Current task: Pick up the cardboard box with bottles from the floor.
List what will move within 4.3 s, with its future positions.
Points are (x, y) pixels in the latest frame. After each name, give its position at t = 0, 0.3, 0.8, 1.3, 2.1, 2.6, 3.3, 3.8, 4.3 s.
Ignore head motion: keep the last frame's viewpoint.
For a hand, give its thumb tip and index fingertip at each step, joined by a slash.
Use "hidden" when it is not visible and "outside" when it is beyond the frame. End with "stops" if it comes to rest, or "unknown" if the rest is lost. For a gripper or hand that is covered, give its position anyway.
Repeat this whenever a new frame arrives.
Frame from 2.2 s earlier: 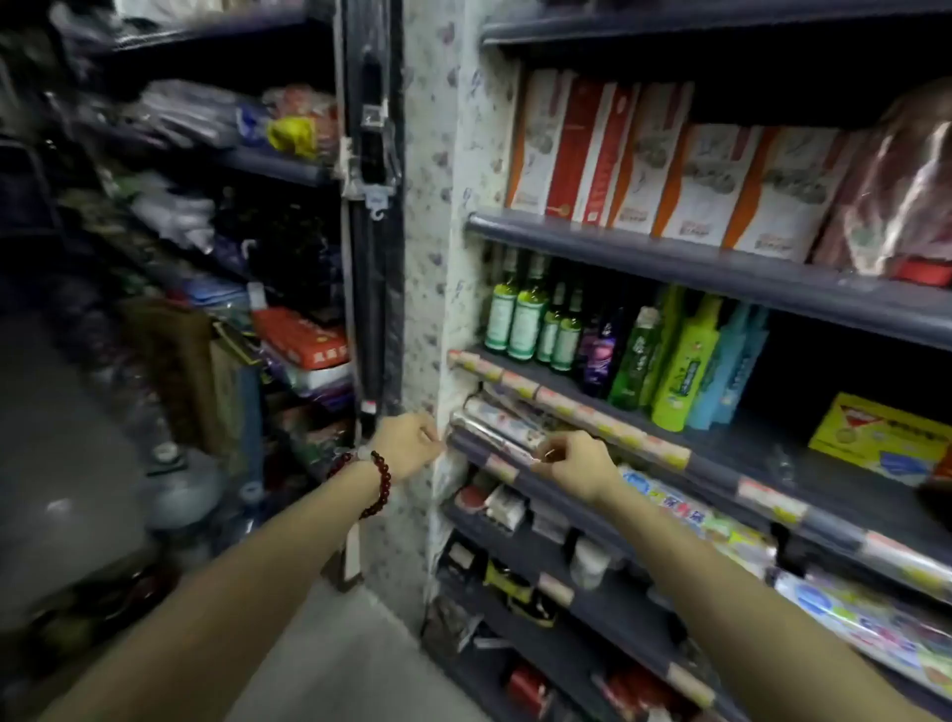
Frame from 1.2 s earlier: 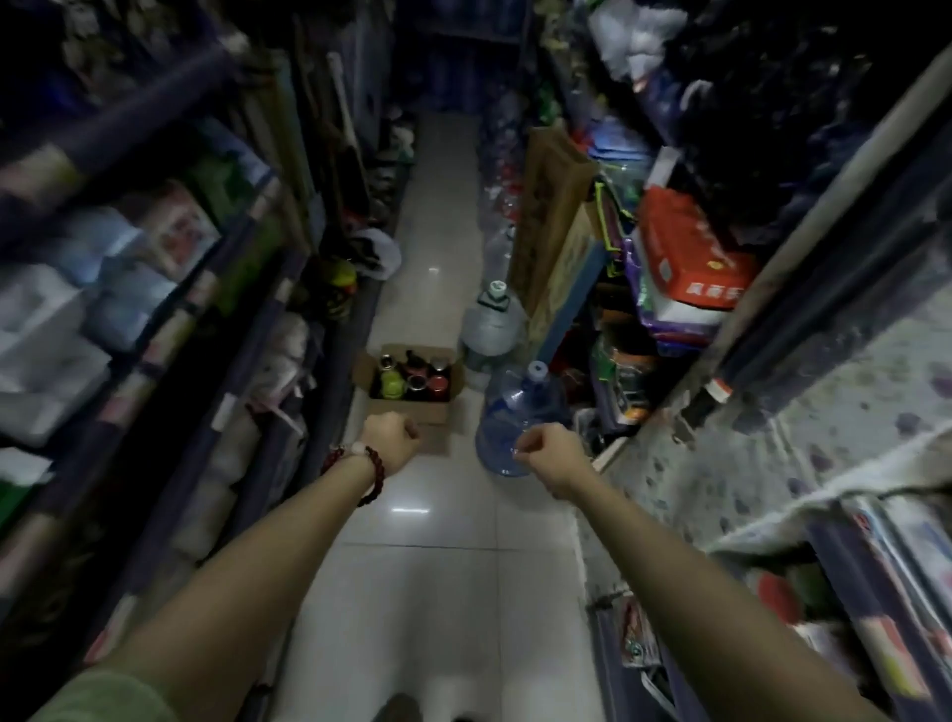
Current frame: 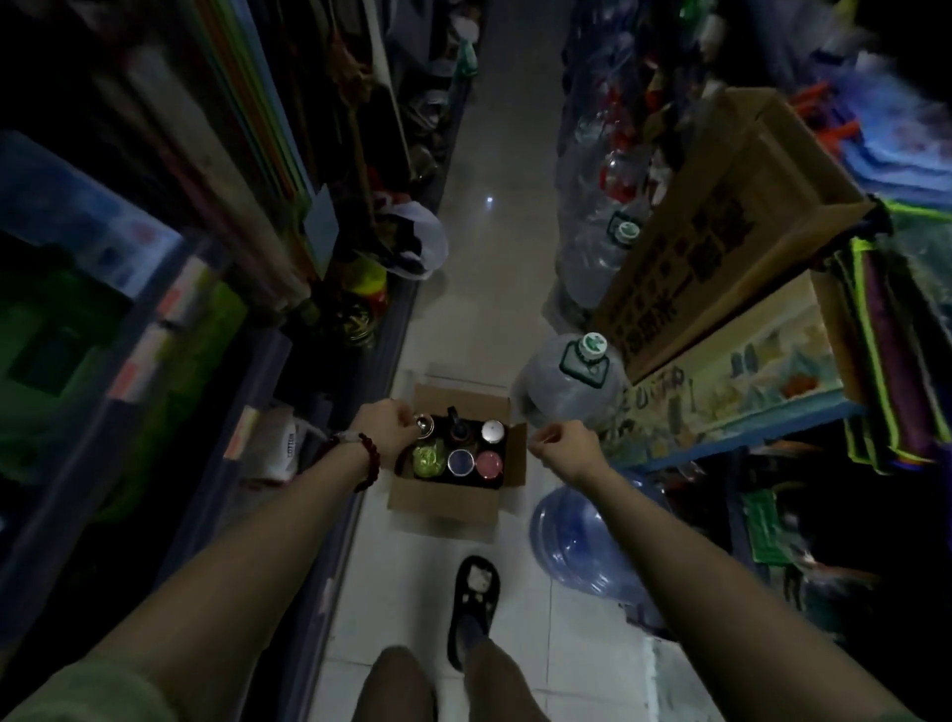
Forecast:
open cardboard box: (454, 459) (454, 459) (450, 456) (451, 459) (452, 456) (485, 402) (568, 451) (626, 691) outside
gold thermos: (424, 427) (424, 427) (424, 427) (424, 427) (421, 416) (451, 331) (570, 355) (704, 647) outside
red bottle with black label: (489, 464) (489, 464) (489, 464) (489, 464) (488, 454) (548, 407) (624, 513) outside outside
lime green sport bottle: (428, 460) (428, 460) (428, 460) (428, 460) (419, 449) (445, 377) (525, 399) (619, 648) outside
clear glass bottle with silver lid: (492, 432) (492, 432) (492, 432) (492, 432) (493, 423) (561, 364) (683, 477) outside outside
left hand: (419, 424)/(411, 427) (424, 393)/(419, 397) (416, 415)/(398, 404) (402, 428)/(389, 418) (393, 411)/(393, 421) (408, 311)/(401, 326) (542, 315)/(522, 333) (694, 557)/(649, 557) outside
right hand: (533, 448)/(543, 457) (506, 416)/(508, 421) (507, 434)/(518, 431) (509, 440)/(527, 438) (518, 430)/(517, 445) (597, 376)/(592, 408) (734, 531)/(707, 555) outside outside

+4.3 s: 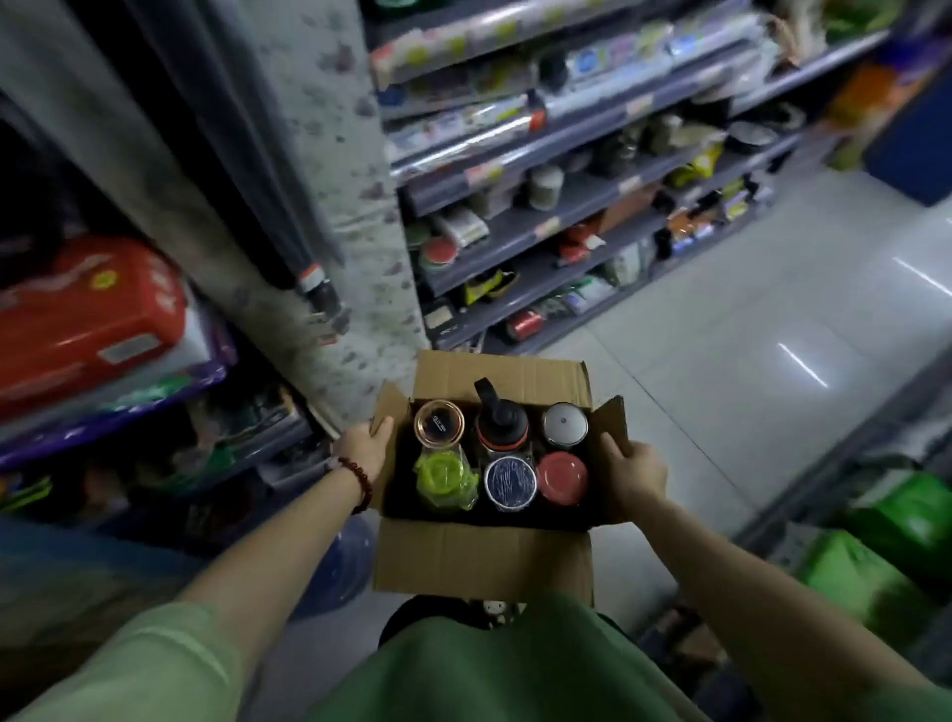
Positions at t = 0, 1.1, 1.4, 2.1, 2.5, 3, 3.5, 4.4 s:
open cardboard box: (494, 473) (714, 353) (765, 312) (871, 235) (848, 197) (813, 187) (777, 237) (736, 370)
gold thermos: (439, 426) (719, 280) (774, 242) (871, 167) (844, 135) (809, 143) (790, 216) (782, 395)
red bottle with black label: (562, 479) (780, 379) (828, 329) (948, 234) (916, 185) (860, 157) (804, 191) (731, 321)
lime green sport bottle: (445, 479) (683, 322) (736, 281) (843, 213) (826, 181) (815, 184) (805, 243) (787, 383)
clear glass bottle with silver lid: (564, 426) (820, 341) (869, 295) outside (929, 149) (847, 127) (779, 172) (709, 331)
left hand: (388, 419)/(384, 439) (691, 250)/(669, 267) (752, 214)/(728, 231) (838, 153)/(813, 171) (809, 128)/(791, 149) (778, 158)/(769, 182) (780, 242)/(771, 263) (810, 419)/(805, 432)
right hand: (604, 434)/(604, 463) (855, 373)/(835, 400) (902, 326)/(879, 348) outside outside (876, 116)/(878, 135) (795, 149)/(796, 164) (691, 304)/(697, 304)

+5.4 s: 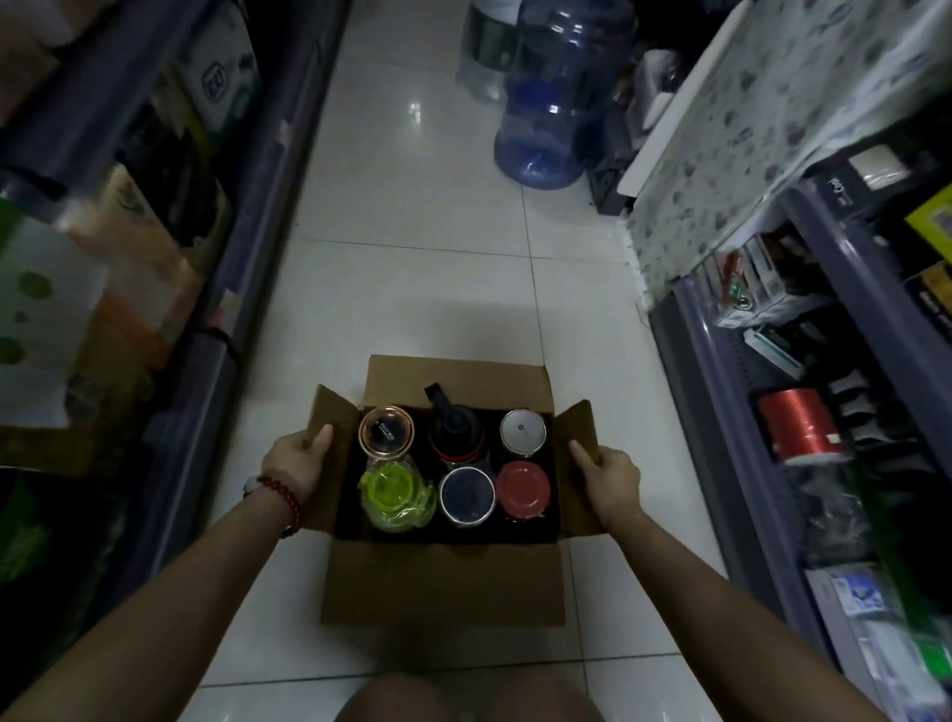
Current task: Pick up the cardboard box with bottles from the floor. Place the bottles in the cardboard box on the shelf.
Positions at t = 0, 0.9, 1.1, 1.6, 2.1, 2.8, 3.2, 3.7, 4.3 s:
gold thermos: (387, 435) (398, 427) (389, 426) (382, 428) (383, 424) (442, 252) hidden hidden hidden
red bottle with black label: (522, 490) (527, 494) (532, 495) (538, 482) (544, 471) (713, 276) hidden hidden hidden
left hand: (331, 420)/(332, 446) (417, 417)/(418, 395) (399, 417)/(406, 396) (407, 441)/(398, 399) (414, 440)/(398, 396) (496, 204)/(425, 98) unknown
right hand: (572, 439)/(577, 471) (517, 488)/(541, 451) (510, 493)/(542, 454) (508, 479)/(552, 448) (512, 468)/(552, 442) (701, 175)/(770, 128) unknown

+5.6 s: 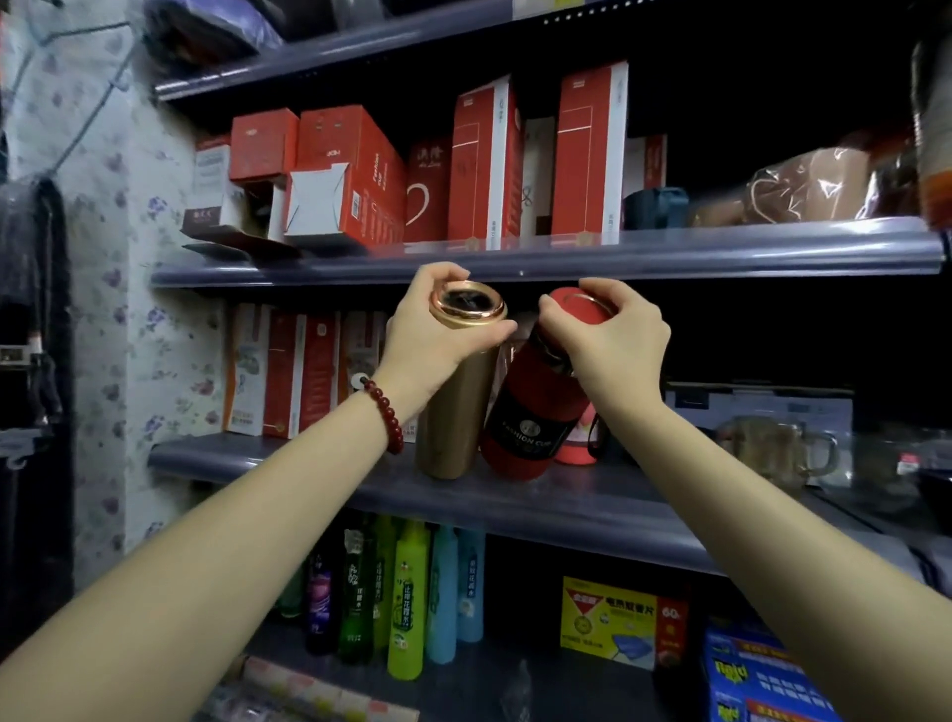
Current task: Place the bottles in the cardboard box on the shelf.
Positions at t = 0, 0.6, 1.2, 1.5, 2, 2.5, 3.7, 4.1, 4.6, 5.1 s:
gold thermos: (457, 384) (485, 374) (464, 384) (463, 387) (451, 391) (403, 383) (380, 447) stops
red bottle with black label: (541, 390) (547, 401) (534, 399) (530, 401) (524, 399) (468, 396) stops
left hand: (513, 330)/(472, 278) (541, 328)/(510, 285) (506, 320)/(476, 298) (490, 371)/(459, 324) (486, 421)/(434, 369) (438, 411)/(382, 367) (226, 609)/(226, 583) outside unknown
right hand: (541, 291)/(578, 275) (548, 306)/(566, 311) (512, 321)/(564, 290) (505, 376)/(550, 338) (492, 404)/(540, 363) (437, 392)/(498, 360) (283, 600)/(299, 564) outside outside outside

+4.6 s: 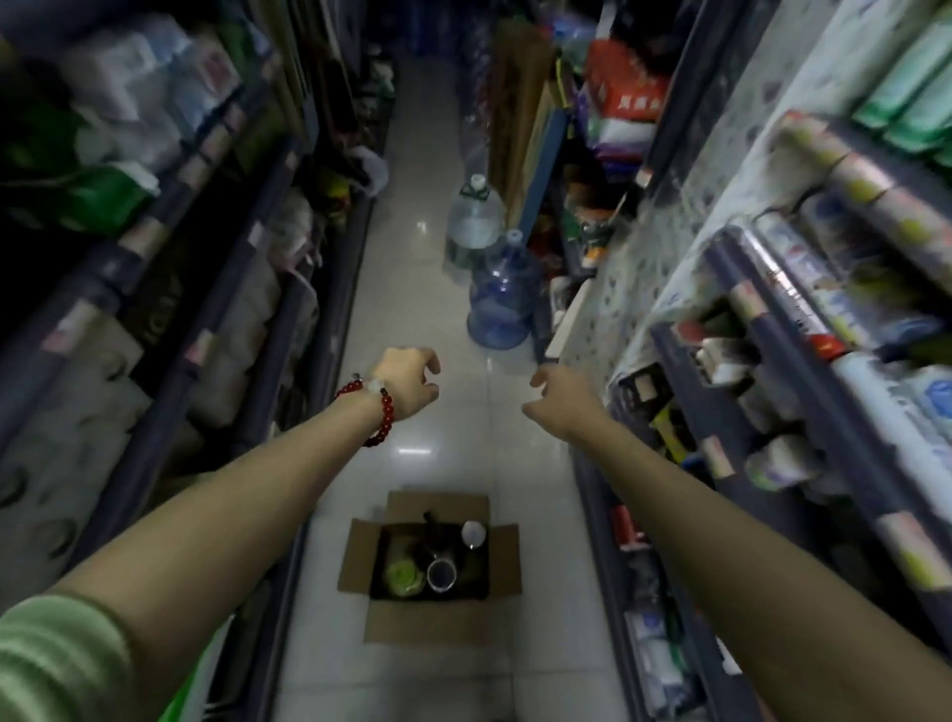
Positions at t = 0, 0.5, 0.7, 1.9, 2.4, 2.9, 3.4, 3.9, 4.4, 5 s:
lime green sport bottle: (403, 576) (403, 576) (403, 576) (405, 583) (398, 561) (427, 509) (523, 387) (773, 204) outside hidden
clear glass bottle with silver lid: (473, 536) (473, 536) (473, 536) (469, 531) (473, 533) (489, 511) (595, 405) (843, 273) outside hidden
left hand: (437, 385)/(435, 367) (415, 516)/(412, 505) (418, 535)/(417, 522) (418, 588)/(414, 552) (413, 547)/(395, 525) (450, 489)/(425, 463) (560, 364)/(525, 323) (836, 187)/(810, 127) unknown
right hand: (530, 404)/(537, 393) (481, 519)/(490, 509) (477, 537)/(486, 521) (457, 536)/(478, 514) (461, 534)/(478, 518) (486, 491)/(503, 478) (595, 377)/(619, 361) (869, 186)/(939, 158) unknown

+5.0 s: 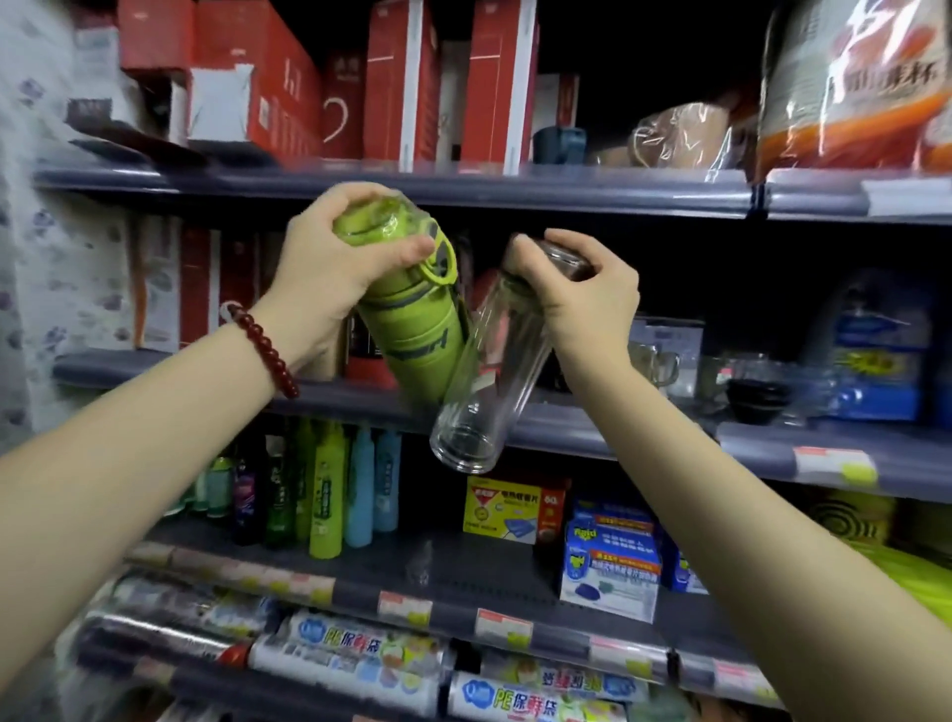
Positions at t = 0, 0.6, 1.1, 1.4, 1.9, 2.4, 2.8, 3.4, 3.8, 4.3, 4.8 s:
lime green sport bottle: (408, 305) (475, 287) (481, 296) (486, 295) (484, 297) (487, 301) (462, 303) stops
clear glass bottle with silver lid: (503, 357) (551, 311) (537, 322) (536, 327) (535, 324) (540, 326) (519, 327) stops
left hand: (436, 252)/(402, 205) (514, 265)/(475, 208) (519, 265)/(500, 223) (534, 266)/(506, 222) (534, 262)/(500, 225) (530, 250)/(509, 242) (486, 305)/(455, 253) (482, 321)/(443, 275) (485, 342)/(443, 301) (482, 350)/(432, 317) (395, 387)/(401, 375)
right hand: (514, 240)/(537, 236) (563, 226)/(593, 213) (546, 237)/(577, 227) (547, 244)/(577, 243) (539, 257)/(587, 243) (539, 268)/(572, 270) (488, 314)/(527, 290) (483, 330)/(533, 294) (490, 359)/(531, 338) (518, 373)/(526, 359) (429, 399)/(431, 387)

